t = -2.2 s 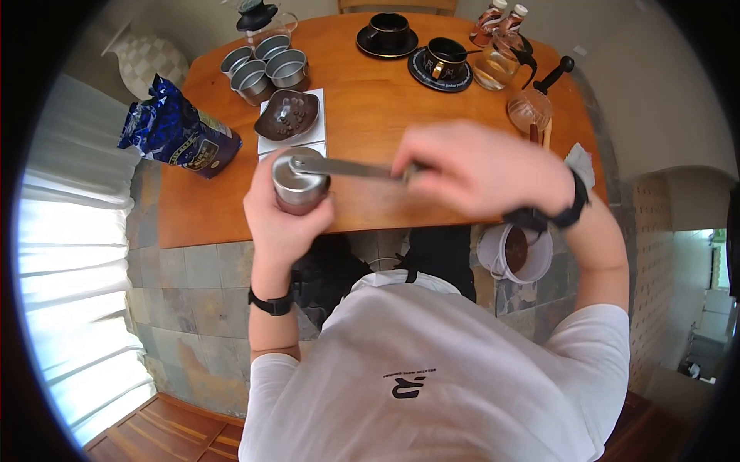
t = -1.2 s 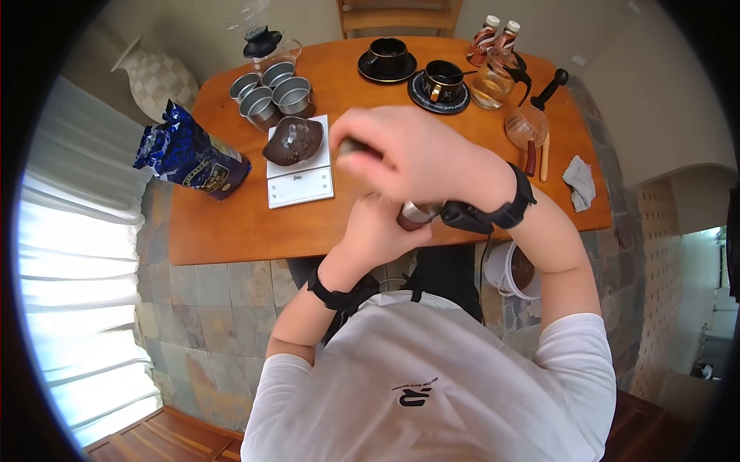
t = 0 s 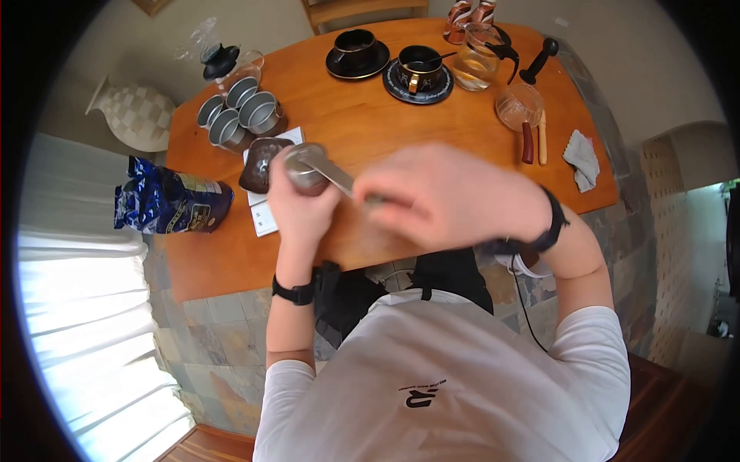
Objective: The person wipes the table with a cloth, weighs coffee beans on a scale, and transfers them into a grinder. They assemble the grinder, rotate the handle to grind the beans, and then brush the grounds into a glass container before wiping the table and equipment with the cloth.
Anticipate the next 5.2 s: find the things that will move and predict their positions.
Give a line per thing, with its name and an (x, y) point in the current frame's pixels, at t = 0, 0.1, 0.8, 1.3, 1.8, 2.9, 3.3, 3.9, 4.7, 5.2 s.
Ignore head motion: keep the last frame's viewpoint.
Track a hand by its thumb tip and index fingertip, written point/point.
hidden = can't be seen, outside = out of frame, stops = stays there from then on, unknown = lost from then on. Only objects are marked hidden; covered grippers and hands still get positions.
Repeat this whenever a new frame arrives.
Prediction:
steel coffee grinder with brown band: (306, 171) (318, 182) (411, 264) (322, 243) (361, 140) (357, 139) (356, 140) (360, 144) (339, 134) (354, 134)
metal crank handle with dark knob: (342, 180) (344, 181) (358, 188) (367, 192) (394, 136) (379, 127) (375, 121) (374, 121) (379, 130) (389, 129)
left hand: (331, 171)/(297, 147) (397, 205)/(380, 168) (414, 272)/(403, 227) (354, 250)/(316, 207) (383, 146)/(355, 117) (377, 146)/(358, 119) (379, 142)/(357, 117) (375, 135)/(353, 111) (357, 123)/(329, 108) (380, 141)/(344, 110)
right hand: (379, 213)/(369, 200) (337, 235)/(328, 220) (328, 246)/(317, 230) (414, 184)/(408, 172) (409, 156)/(423, 150) (412, 146)/(400, 131) (412, 139)/(384, 127) (399, 135)/(380, 128) (392, 152)/(386, 143) (398, 145)/(398, 131)

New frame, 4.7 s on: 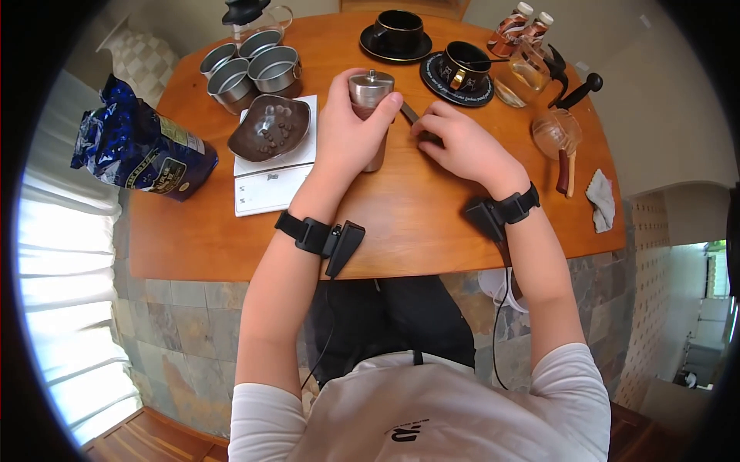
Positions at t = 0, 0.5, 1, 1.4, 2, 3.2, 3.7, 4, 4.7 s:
steel coffee grinder with brown band: (370, 107) (389, 112) (385, 113) (382, 111) (431, 129) (449, 130) (462, 136) (456, 134) (462, 125)
metal crank handle with dark knob: (412, 118) (422, 123) (417, 120) (408, 131) (401, 108) stops
left hand: (399, 97)/(365, 75) (420, 127)/(383, 81) (408, 140)/(388, 106) (404, 139)/(390, 108) (439, 161)/(419, 121) (453, 166)/(430, 128) (467, 194)/(463, 161) (454, 168)/(435, 127) (470, 178)/(458, 130)
right hand: (425, 146)/(419, 134) (430, 141)/(432, 126) (428, 139)/(427, 126) (412, 144)/(407, 125) (430, 130)/(436, 87) (433, 122)/(448, 105) (463, 137)/(449, 102) (444, 123)/(466, 108) (449, 124)/(469, 95)

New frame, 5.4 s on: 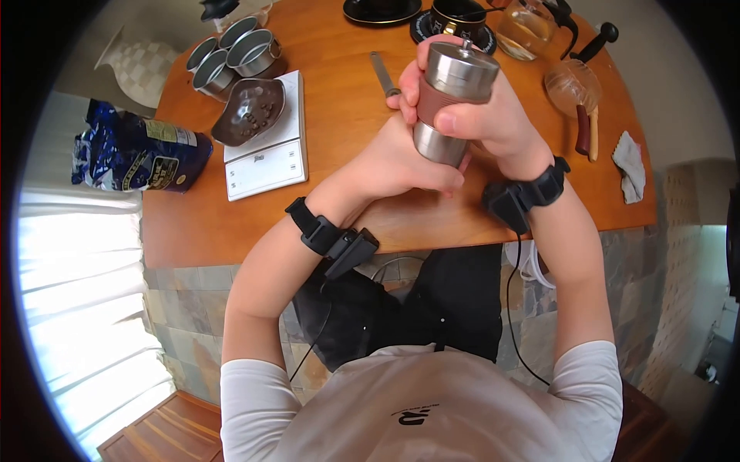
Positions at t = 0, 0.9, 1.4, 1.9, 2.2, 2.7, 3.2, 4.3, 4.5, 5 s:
steel coffee grinder with brown band: (450, 106) (461, 124) (447, 88) (442, 86) (424, 78) (446, 92) (451, 70) (451, 102) (465, 127) (458, 147)
left hand: (463, 179)/(468, 139) (462, 191)/(473, 158) (460, 136)/(433, 81) (467, 146)/(452, 119) (416, 109)/(390, 84) (455, 158)/(448, 112) (453, 118)/(418, 51) (465, 169)/(418, 116) (484, 192)/(453, 141) (482, 249)/(481, 189)
right hand: (432, 115)/(419, 66) (472, 107)/(465, 55) (416, 74)/(441, 36) (435, 58)/(437, 32) (415, 65)/(417, 52) (410, 93)/(418, 56) (444, 32)/(439, 26) (399, 117)/(431, 97) (428, 145)/(452, 118) (494, 174)/(416, 72)

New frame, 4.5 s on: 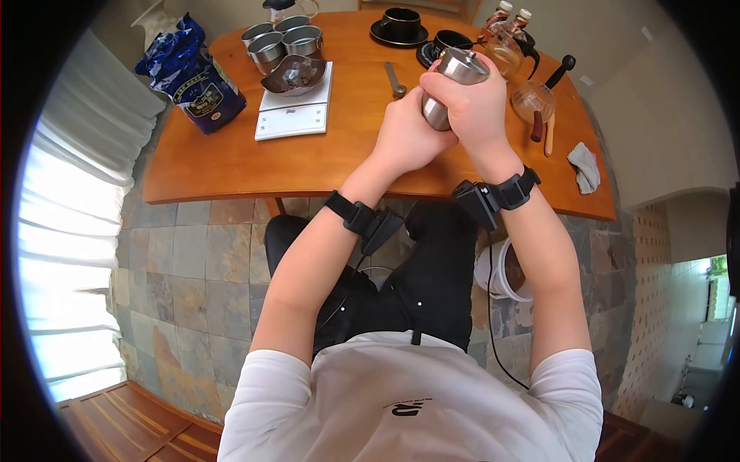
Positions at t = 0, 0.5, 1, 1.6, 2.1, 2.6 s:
steel coffee grinder with brown band: (447, 90) (443, 83) (439, 114) (418, 115) (424, 122) (426, 115)
left hand: (458, 131)/(440, 100) (457, 141)/(456, 114) (446, 164)/(434, 132) (429, 160)/(415, 130) (440, 170)/(430, 134) (434, 165)/(428, 140)
right hand: (428, 78)/(441, 71) (458, 67)/(428, 41) (465, 83)/(439, 66) (444, 97)/(436, 69) (391, 130)/(393, 112) (432, 104)/(407, 79)

